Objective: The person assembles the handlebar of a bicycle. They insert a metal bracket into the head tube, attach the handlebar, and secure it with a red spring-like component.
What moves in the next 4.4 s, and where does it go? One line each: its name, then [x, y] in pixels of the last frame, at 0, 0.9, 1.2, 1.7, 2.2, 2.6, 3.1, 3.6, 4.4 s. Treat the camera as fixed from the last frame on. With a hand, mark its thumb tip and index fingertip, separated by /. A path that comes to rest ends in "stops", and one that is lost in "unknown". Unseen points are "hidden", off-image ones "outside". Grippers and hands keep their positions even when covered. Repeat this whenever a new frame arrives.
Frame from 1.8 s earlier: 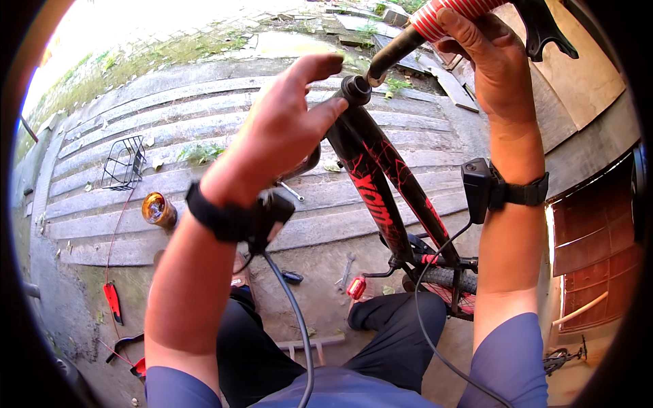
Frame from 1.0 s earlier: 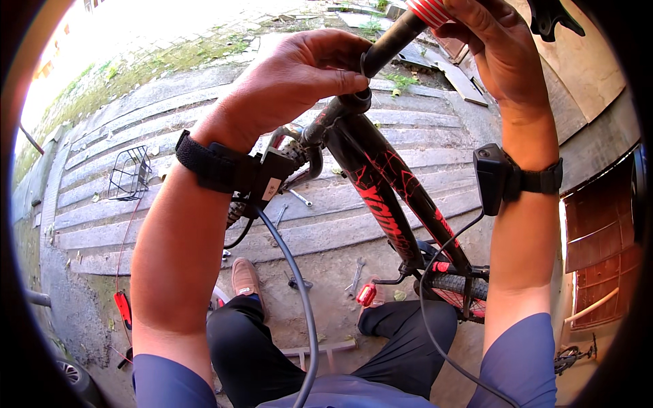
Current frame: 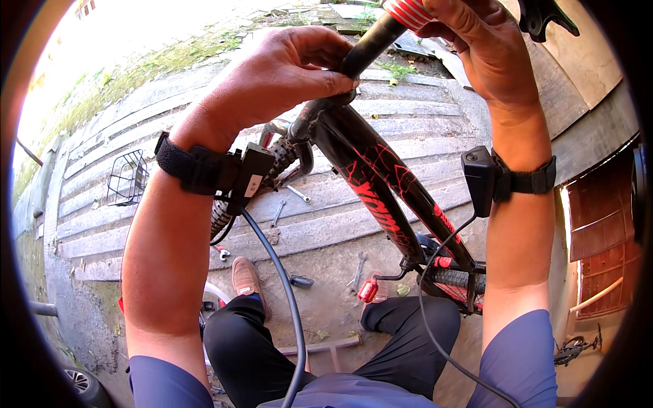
handlebar stem with red ribbed spacers: [408, 11] [409, 18] [402, 21] [386, 19] [389, 19] [393, 16] [389, 14] [388, 14] [399, 14]
left hand: [349, 83]/[355, 62] [352, 74]/[342, 63] [347, 74]/[339, 68] [333, 61]/[354, 33] [325, 73]/[349, 51] [338, 52]/[356, 28] [375, 47]/[371, 28] [387, 50]/[381, 23] [387, 47]/[385, 26]
right hand: outside [440, 2]/outside [433, 7]/outside [417, 8]/outside [421, 7]/outside [421, 4]/outside [411, 3]/outside [358, 83]/[346, 64] [350, 73]/[339, 67]

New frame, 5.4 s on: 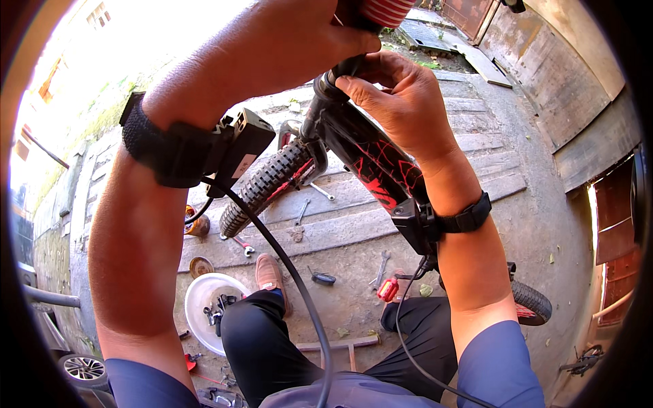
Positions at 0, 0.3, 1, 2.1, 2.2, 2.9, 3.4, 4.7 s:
handlebar stem with red ribbed spacers: [386, 11] [377, 8] [374, 7] [374, 7] [376, 7] [382, 14] [383, 13] [372, 22]
left hand: [381, 45]/[367, 13] [374, 37]/[363, 8] [368, 36]/[367, 10] [367, 27]/[359, 11] [367, 28]/[359, 11] [375, 47]/[359, 22] [377, 46]/[364, 20] [357, 58]/[360, 27]
right hand: [343, 83]/[343, 71] [341, 81]/[341, 72] [352, 74]/[346, 61] [351, 77]/[334, 65] [350, 77]/[333, 65] [353, 78]/[335, 67] [332, 84]/[327, 75] [328, 101]/[331, 67]

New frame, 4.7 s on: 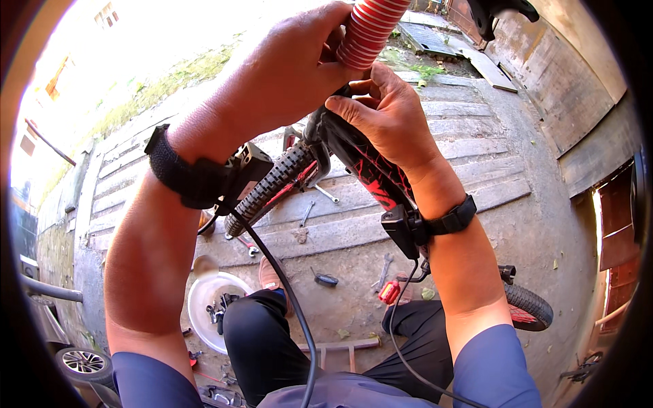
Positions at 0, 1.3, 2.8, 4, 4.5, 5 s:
handlebar stem with red ribbed spacers: [371, 29] [378, 36] [388, 52] [395, 50] stops
left hand: [357, 64]/[360, 34] [323, 107]/[299, 74] [323, 188]/[310, 166] [331, 189]/[318, 167] stops
right hand: [331, 104]/[334, 72] [352, 58]/[361, 42] [361, 73]/[359, 56] [360, 84]/[363, 63] [365, 82]/[365, 64] [365, 79]/[366, 59]

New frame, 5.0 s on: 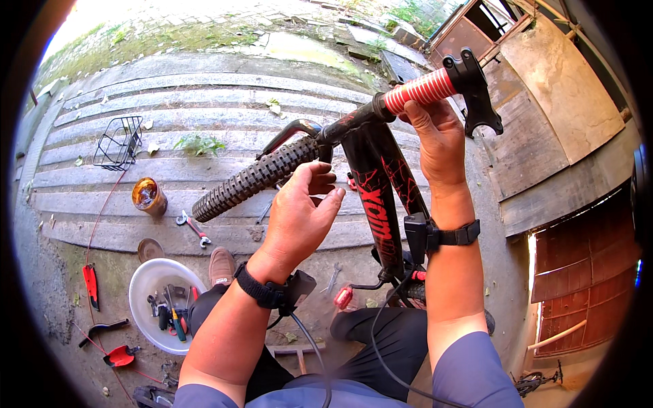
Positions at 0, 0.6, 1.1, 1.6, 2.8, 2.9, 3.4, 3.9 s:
left hand: [340, 192]/[328, 168] [359, 218]/[351, 195] [359, 218]/[350, 194] unknown
right hand: [408, 105]/[409, 89] [407, 106]/[407, 84] [413, 104]/[412, 86] [397, 113]/[402, 89] [404, 109]/[405, 87] [402, 110]/[403, 88] [397, 116]/[403, 94] [405, 169]/[412, 146]

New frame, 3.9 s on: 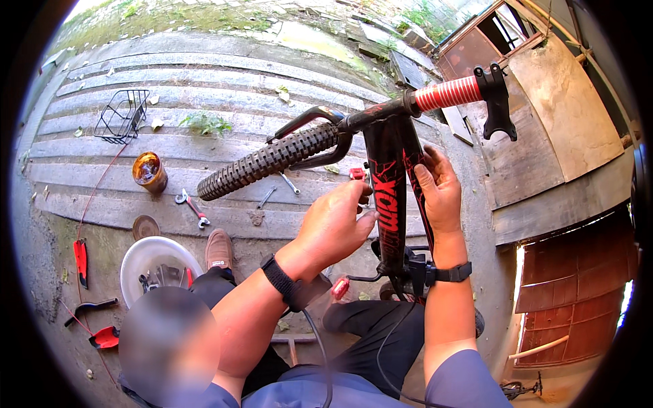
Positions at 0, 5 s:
left hand: [374, 214]/[366, 193] [185, 318]/[174, 315]

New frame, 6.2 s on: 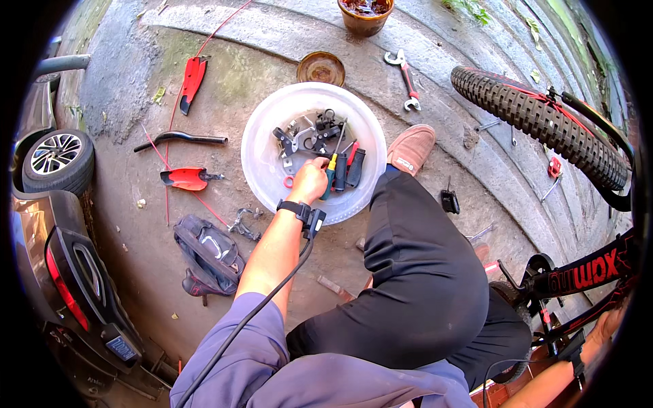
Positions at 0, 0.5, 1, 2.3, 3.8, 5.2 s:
black metal bracket with ring hole: [302, 141] [301, 142] [310, 161] hidden hidden hidden
left hand: [321, 170]/[326, 161] [315, 168]/[314, 160] [284, 166]/[288, 147] unknown

